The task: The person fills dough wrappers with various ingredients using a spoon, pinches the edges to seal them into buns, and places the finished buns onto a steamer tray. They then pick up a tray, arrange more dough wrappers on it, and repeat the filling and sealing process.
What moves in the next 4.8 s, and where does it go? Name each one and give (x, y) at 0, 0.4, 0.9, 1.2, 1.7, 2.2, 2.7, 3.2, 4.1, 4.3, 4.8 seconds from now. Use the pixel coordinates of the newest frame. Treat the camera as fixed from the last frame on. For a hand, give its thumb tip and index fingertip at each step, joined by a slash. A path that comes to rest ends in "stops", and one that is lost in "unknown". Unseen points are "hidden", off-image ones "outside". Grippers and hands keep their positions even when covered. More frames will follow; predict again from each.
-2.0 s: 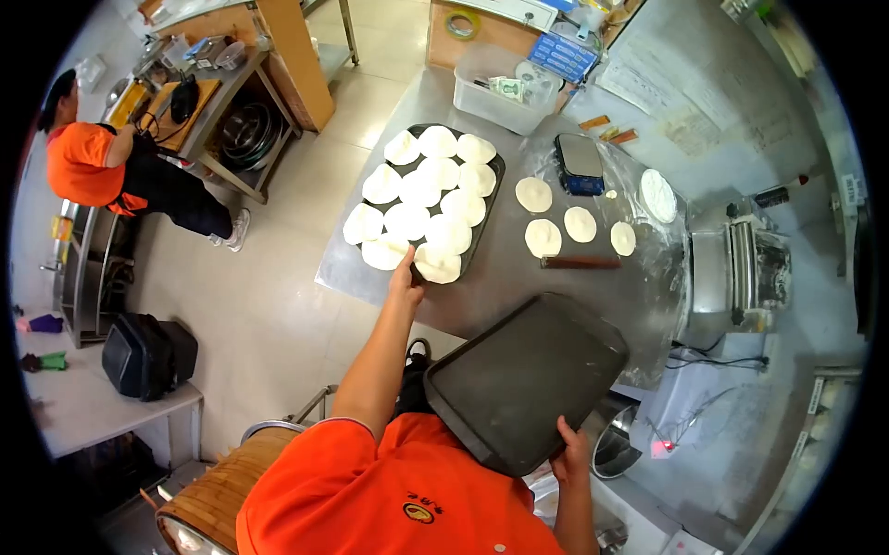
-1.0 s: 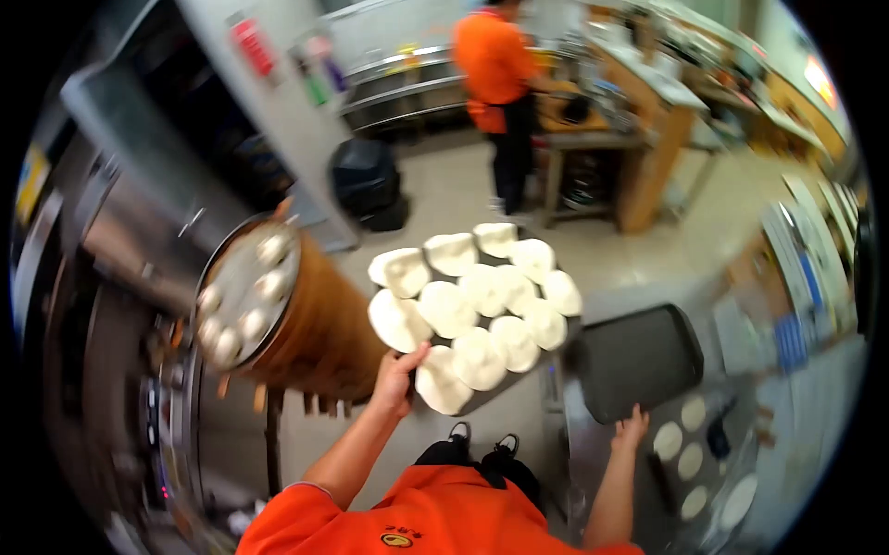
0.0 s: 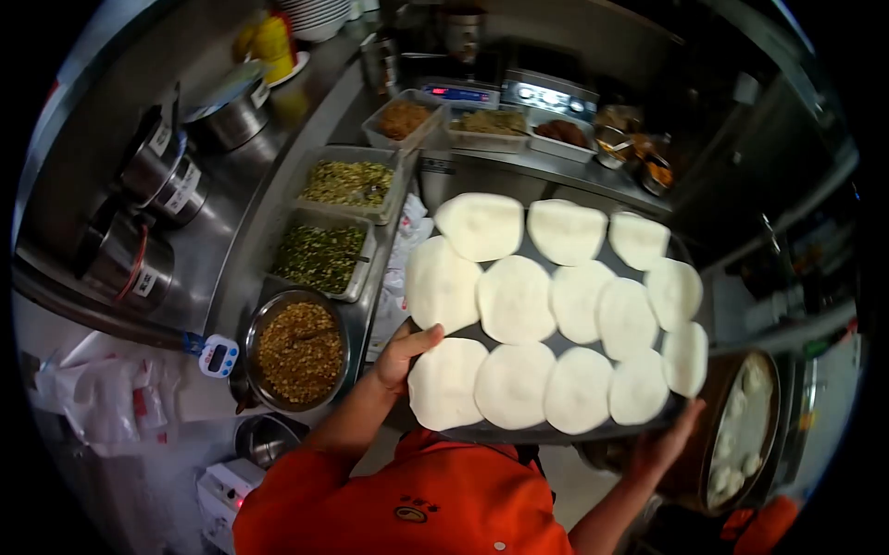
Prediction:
dark tray of dough wrappers: (556, 319) (451, 238) (493, 131) (533, 84) (549, 70) (547, 77) stops
round dough wrapper: (443, 284) (366, 231) (432, 99) (485, 56) (515, 57) (525, 54) (560, 54) (537, 56) (529, 54) stops
metal spoon for bean paste: hidden hidden (597, 153) (597, 153) (597, 153) (576, 142) hidden hidden hidden hidden hidden
left hand: (440, 327)/(457, 304) (377, 248)/(384, 244) (433, 108)/(441, 115) (493, 61)/(499, 68) (521, 61)/(514, 69) (522, 47)/(518, 45) (558, 47)/(551, 45) (532, 50)/(530, 55) stops
right hand: (698, 405)/(686, 384) (569, 215)/(553, 217) (587, 117)/(575, 124) (610, 114)/(599, 125) (598, 104)/(587, 110) (588, 96)/(581, 101) (576, 60)/(566, 64) (543, 53)/(541, 55) (532, 58)/(531, 49) (543, 47)/(543, 45) (546, 58)/(542, 62)

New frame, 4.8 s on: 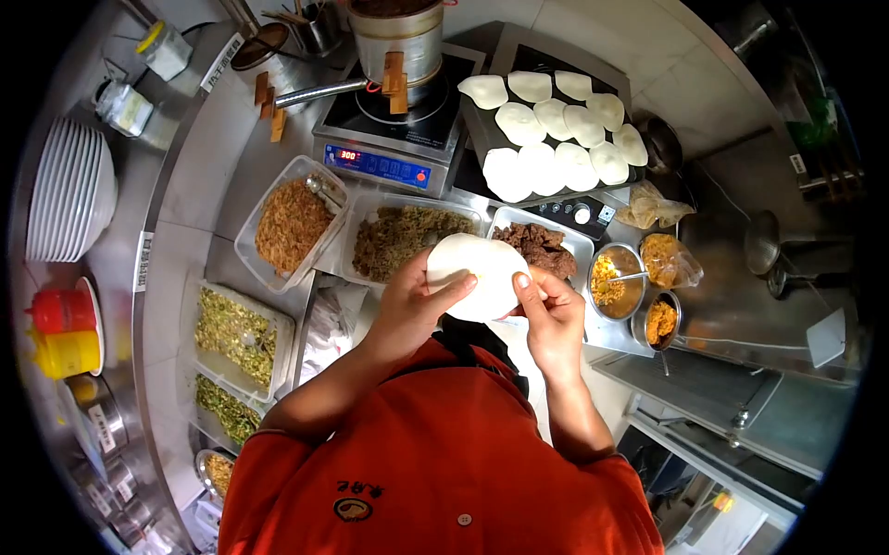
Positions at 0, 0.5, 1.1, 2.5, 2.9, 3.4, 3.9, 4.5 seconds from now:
round dough wrapper: (476, 276) (475, 281) (454, 294) (529, 292) (572, 316) (607, 325) (600, 317) (598, 292)
metal spoon for yellow filling: (626, 277) (626, 277) (626, 277) (624, 284) (626, 293) (634, 302) (620, 291) (638, 300)
left hand: (473, 277)/(471, 251) (476, 284)/(471, 255) (448, 283)/(445, 271) (521, 261)/(548, 271) (574, 285)/(586, 300) (609, 300)/(613, 311) (601, 294)/(608, 302) (594, 266)/(606, 268)
right hand: (519, 277)/(508, 267) (500, 290)/(505, 271) (480, 291)/(487, 264) (632, 292)/(631, 297) (632, 299)/(629, 302) (640, 317)/(637, 318) (625, 304)/(621, 307) (645, 312)/(638, 309)

